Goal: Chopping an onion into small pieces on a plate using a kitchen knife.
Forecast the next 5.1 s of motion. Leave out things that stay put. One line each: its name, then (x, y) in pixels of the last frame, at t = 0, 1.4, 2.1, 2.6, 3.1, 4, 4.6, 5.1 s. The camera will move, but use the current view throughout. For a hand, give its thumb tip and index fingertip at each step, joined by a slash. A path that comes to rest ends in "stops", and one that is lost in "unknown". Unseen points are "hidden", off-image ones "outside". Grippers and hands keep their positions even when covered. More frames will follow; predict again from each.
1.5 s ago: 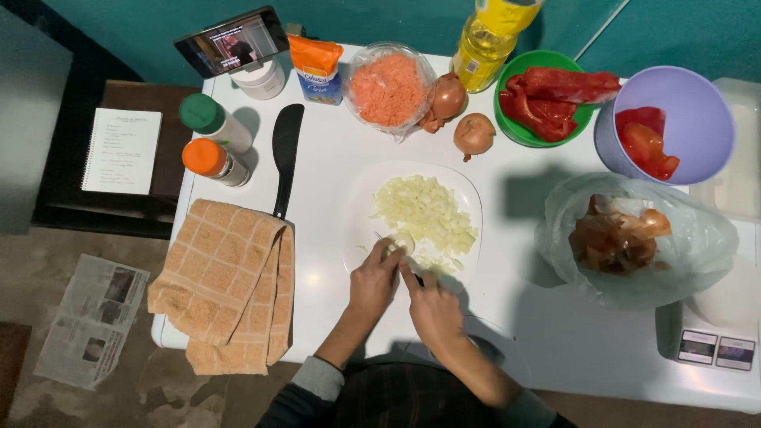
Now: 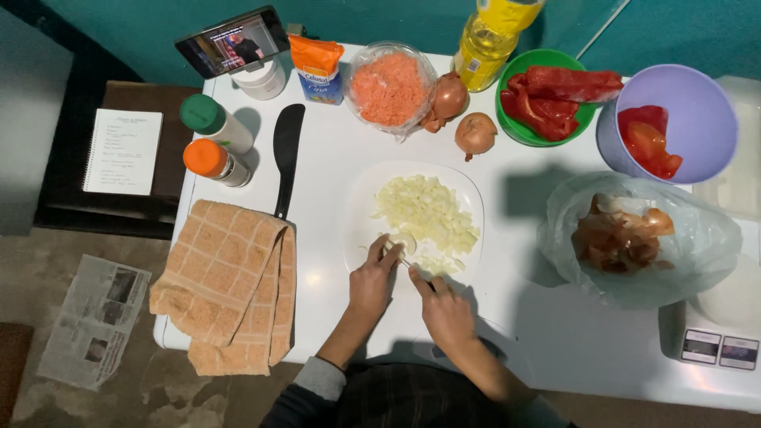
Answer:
small kitchen knife: (414, 269) (461, 287) (450, 281) (435, 274) (420, 266) (420, 269) (406, 248) (422, 269)
left hand: (397, 262)/(400, 245) (392, 262)/(399, 240) (405, 256)/(417, 230) (411, 257)/(406, 230) (399, 249)/(392, 235) (395, 248)/(390, 244) stops
right hand: (434, 296)/(416, 268) (469, 310)/(465, 290) (460, 309)/(458, 280) (437, 298)/(437, 269) (429, 303)/(424, 275) (433, 306)/(427, 278) (418, 279)/(412, 256) (434, 305)/(429, 278)

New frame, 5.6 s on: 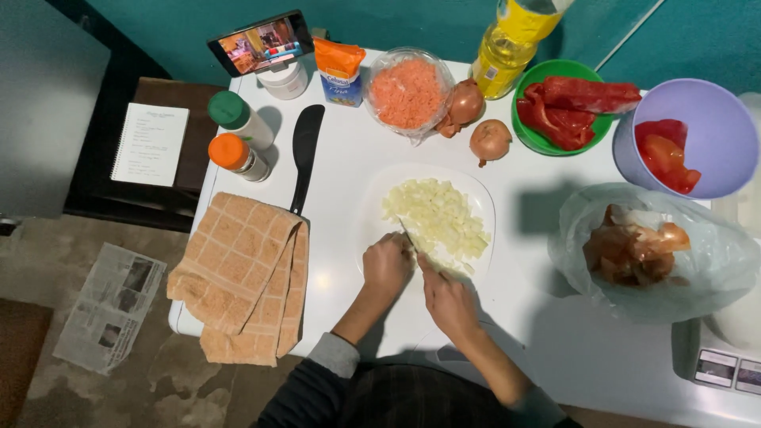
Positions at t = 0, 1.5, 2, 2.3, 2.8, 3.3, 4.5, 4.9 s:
small kitchen knife: (415, 247) (422, 269) (418, 266) (431, 276) (417, 269) (416, 269) (414, 267) (423, 252)
left hand: (405, 249)/(405, 248) (411, 254)/(395, 248) (406, 256)/(396, 251) (407, 258)/(398, 252) (404, 256)/(396, 254) (399, 254)/(394, 253) stops
right hand: (428, 279)/(422, 256) (435, 303)/(429, 278) (430, 293)/(423, 270) (445, 306)/(437, 281) (429, 302)/(422, 277) (435, 298)/(425, 274) (432, 289)/(420, 271) (439, 277)/(428, 260)

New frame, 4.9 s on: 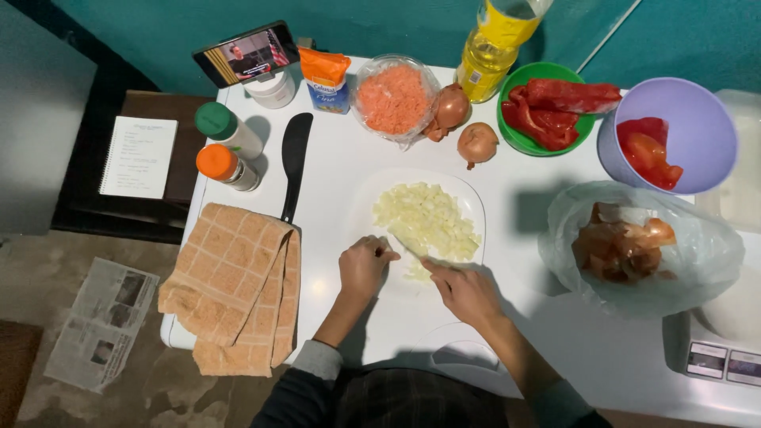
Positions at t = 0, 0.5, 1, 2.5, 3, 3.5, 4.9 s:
small kitchen knife: (416, 254) (408, 267) (409, 268) (428, 278) (413, 268) (414, 273) (421, 246)
left hand: (398, 255)/(383, 257) (386, 258)/(384, 256) (390, 256)/(385, 255) (387, 265)/(388, 264) (387, 262)/(387, 261) (389, 262)/(389, 258) (371, 257)/(383, 224)
right hand: (433, 278)/(422, 261) (427, 294)/(415, 273) (430, 291)/(414, 270) (460, 320)/(440, 282) (444, 308)/(426, 279) (445, 314)/(426, 282) (443, 273)/(427, 253)

